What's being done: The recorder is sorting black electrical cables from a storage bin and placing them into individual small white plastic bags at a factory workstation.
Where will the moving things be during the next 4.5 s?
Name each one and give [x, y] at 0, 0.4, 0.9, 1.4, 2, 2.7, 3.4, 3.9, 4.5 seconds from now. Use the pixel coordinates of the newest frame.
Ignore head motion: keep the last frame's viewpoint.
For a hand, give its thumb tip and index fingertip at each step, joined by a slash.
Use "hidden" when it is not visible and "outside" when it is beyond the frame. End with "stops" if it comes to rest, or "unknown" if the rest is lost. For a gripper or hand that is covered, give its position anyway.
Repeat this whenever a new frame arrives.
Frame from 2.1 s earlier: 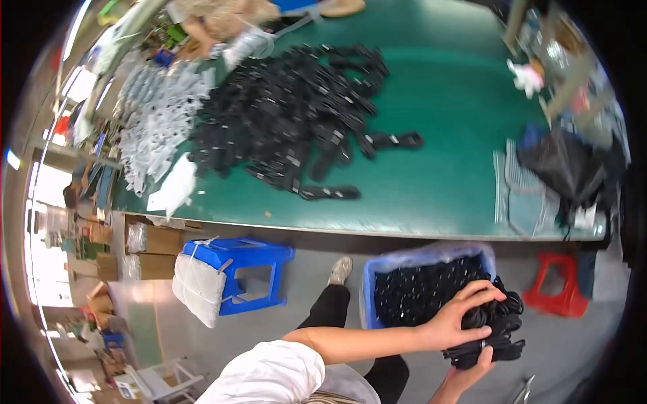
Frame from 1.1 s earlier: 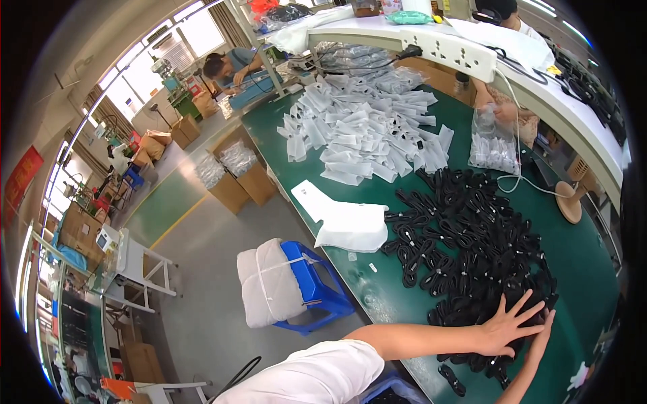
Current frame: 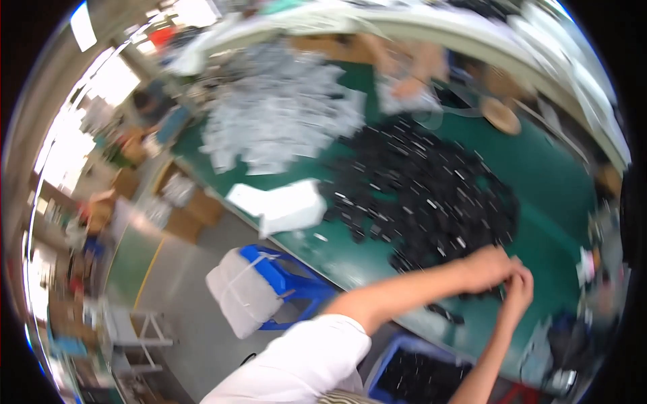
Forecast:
bunch of coiled black cables: hidden hidden hidden hidden [398, 385] [413, 389] outside [503, 243] [454, 211]
left hand: [508, 277]/[519, 269] [497, 276]/[516, 272] [395, 383]/[395, 375] [403, 369]/[391, 364] [407, 370]/[399, 372] [426, 376]/[423, 380] outside [498, 205]/[501, 203] [429, 180]/[409, 160]
right hand: [515, 272]/[514, 269] [499, 369]/[499, 363] [422, 401]/[421, 403] [426, 388]/[432, 392] [415, 384]/[423, 384] [430, 392]/[437, 389] outside [524, 241]/[538, 225] [502, 208]/[512, 193]

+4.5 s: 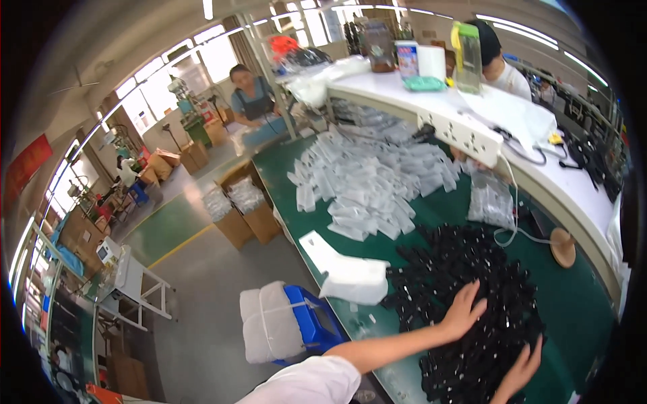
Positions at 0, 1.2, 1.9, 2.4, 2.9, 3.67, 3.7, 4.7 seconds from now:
left hand: [483, 305]/[475, 280] outside/[446, 390] outside outside outside outside outside outside
right hand: [528, 349]/[541, 338] outside outside outside outside outside outside outside

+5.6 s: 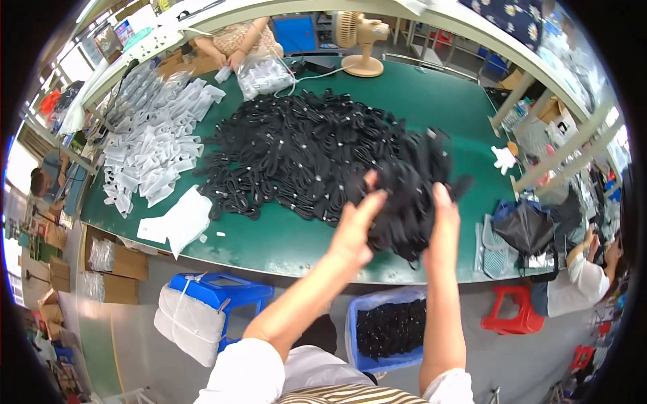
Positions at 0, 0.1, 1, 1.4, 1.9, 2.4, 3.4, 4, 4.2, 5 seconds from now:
bunch of coiled black cables: [406, 200] [360, 158] hidden hidden hidden hidden hidden hidden hidden hidden
bunch of coiled black cables: hidden hidden hidden hidden hidden [376, 332] [381, 333] [448, 342] [490, 329] [328, 145]
left hand: [383, 192]/[384, 173] [327, 149]/[332, 139] [369, 194]/[376, 148] [372, 216]/[391, 184] [376, 330]/[369, 322] [376, 312]/[366, 299] [393, 324]/[391, 322] [449, 341]/[447, 335] [491, 326]/[489, 314] [303, 124]/[301, 127]
right hand: [438, 186]/[432, 179] [389, 140]/[387, 142] [383, 166]/[380, 160] [431, 261]/[426, 255] [402, 346]/[402, 350] [402, 334]/[405, 339] [391, 329]/[392, 332] [453, 348]/[456, 348] [489, 336]/[500, 330] [327, 165]/[356, 145]

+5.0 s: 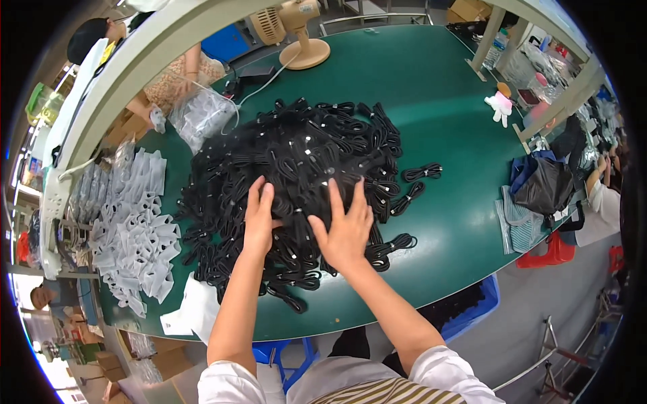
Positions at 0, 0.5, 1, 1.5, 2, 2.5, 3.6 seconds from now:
blue bin with clear plastic liner: [457, 309] [457, 309] [457, 309] [466, 323] [469, 350] [479, 337] [511, 386]
heap of coiled black cables: [452, 305] [452, 305] [452, 305] [481, 332] [483, 349] [491, 330] outside
left hand: [264, 181]/[264, 176] [310, 251]/[313, 230] [365, 321]/[381, 296] [369, 312]/[386, 292] [425, 311]/[427, 302] [430, 294]/[428, 289] [438, 340]/[441, 328]
right hand: [312, 217]/[336, 181] [420, 295]/[415, 289] [391, 332]/[384, 333] [407, 350]/[404, 349] [453, 398]/[448, 398] outside unknown

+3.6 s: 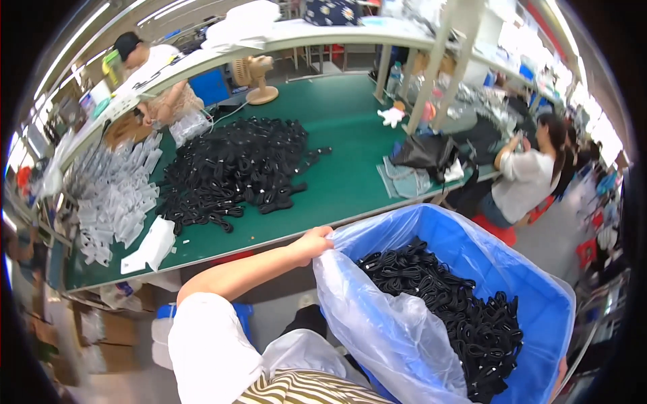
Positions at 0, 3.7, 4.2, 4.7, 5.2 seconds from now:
blue bin with clear plastic liner: [445, 313] [381, 159] [389, 129] [369, 118] [351, 66]
heap of coiled black cables: [453, 313] [268, 109] hidden hidden hidden
left hand: [333, 249]/[336, 243] [282, 144]/[277, 132] [268, 122]/[268, 114] [257, 126]/[271, 130] [215, 77]/[234, 84]

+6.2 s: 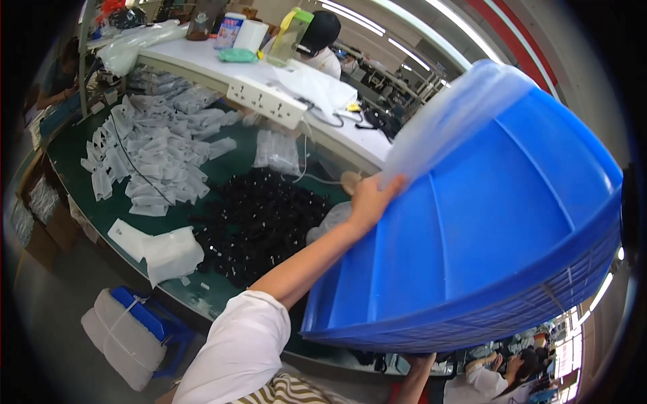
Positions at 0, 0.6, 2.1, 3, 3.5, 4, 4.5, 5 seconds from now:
blue bin with clear plastic liner: [465, 222] [459, 265] [456, 240] [455, 253] [470, 276] [469, 398] outside outside
left hand: [404, 189]/[397, 195] [390, 232]/[386, 238] [402, 201]/[398, 207] [431, 206]/[420, 197] [462, 213]/[443, 211] [527, 385]/[516, 365] outside outside
right hand: [436, 331]/[425, 324] [445, 339]/[434, 332] [418, 295]/[420, 289] [399, 255]/[387, 253] [443, 372]/[430, 365] outside unknown

